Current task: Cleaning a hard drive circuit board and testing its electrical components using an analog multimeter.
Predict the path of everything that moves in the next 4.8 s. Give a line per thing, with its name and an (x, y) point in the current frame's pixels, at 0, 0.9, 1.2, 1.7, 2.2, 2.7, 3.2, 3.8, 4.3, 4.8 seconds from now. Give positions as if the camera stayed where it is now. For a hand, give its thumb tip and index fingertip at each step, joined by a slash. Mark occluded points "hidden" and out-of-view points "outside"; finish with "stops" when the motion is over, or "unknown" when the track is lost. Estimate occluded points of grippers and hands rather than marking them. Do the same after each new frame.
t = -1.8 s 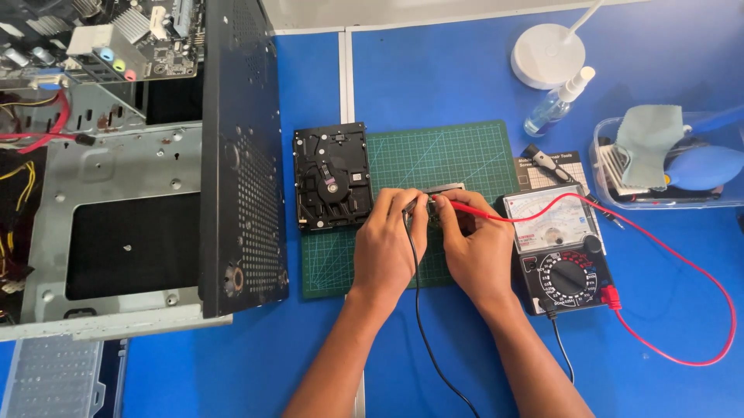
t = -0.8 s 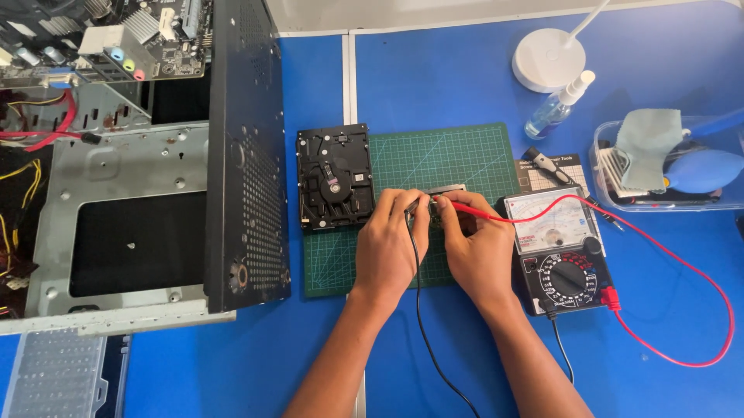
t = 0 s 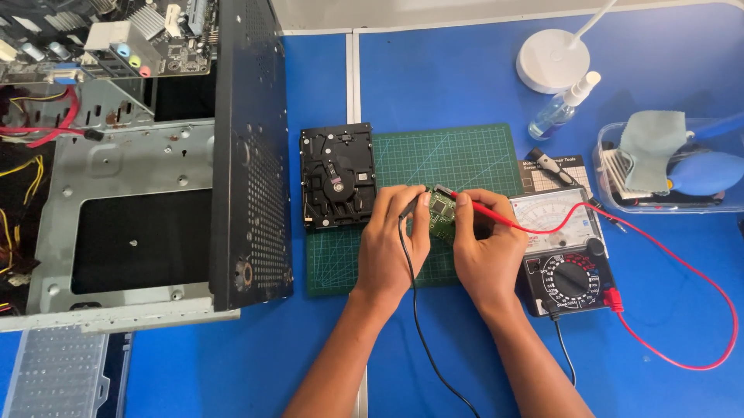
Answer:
red multimeter probe: (488, 214) (488, 214) (485, 210) (483, 211) (473, 213) stops
left hand: (426, 196)/(425, 190) (440, 202)/(436, 199) (432, 198)/(431, 195) (431, 198)/(426, 192) (430, 198)/(427, 196) stops
right hand: (466, 195)/(465, 196) (463, 194)/(463, 195) (465, 194)/(465, 196) (461, 196)/(461, 196) (448, 200)/(452, 201) stops

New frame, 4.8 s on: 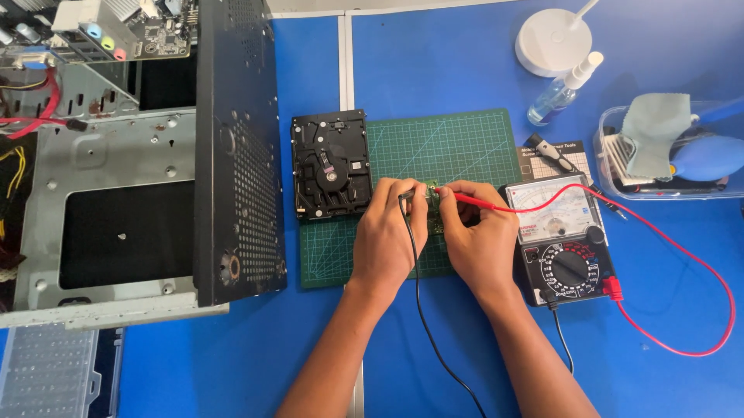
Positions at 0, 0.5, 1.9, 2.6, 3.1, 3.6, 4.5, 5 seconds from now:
red multimeter probe: (470, 200) (471, 200) (470, 199) (469, 198) (475, 197) (480, 197) stops
left hand: (420, 188)/(419, 189) (421, 187)/(419, 190) (420, 187)/(417, 191) (420, 186)/(417, 189) (422, 186)/(419, 183) (429, 190)/(426, 186) (437, 190)/(432, 193) (437, 193)/(431, 196)
right hand: (446, 186)/(446, 190) (447, 187)/(447, 190) (445, 187)/(447, 189) (446, 187)/(447, 189) (452, 183)/(452, 186) (459, 180)/(456, 182) (460, 183)/(459, 189) (465, 183)/(461, 193)

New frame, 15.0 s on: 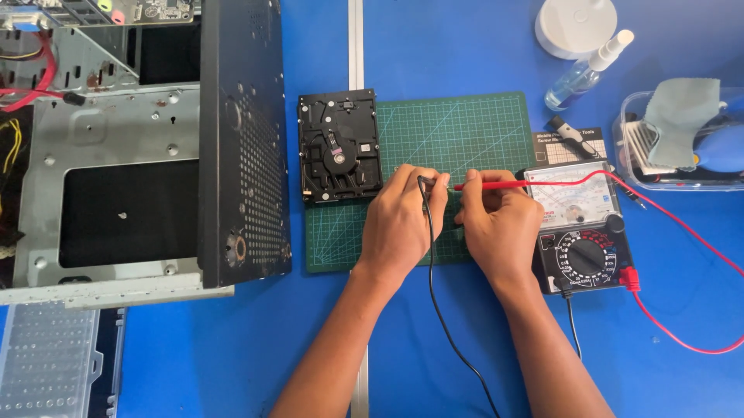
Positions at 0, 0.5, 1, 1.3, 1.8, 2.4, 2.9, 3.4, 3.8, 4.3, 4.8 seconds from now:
green hard drive circuit board: (452, 201) (452, 201) (452, 201) (452, 201) (452, 201) (452, 201) (452, 201) (447, 197) (448, 195) (428, 173) (425, 168)

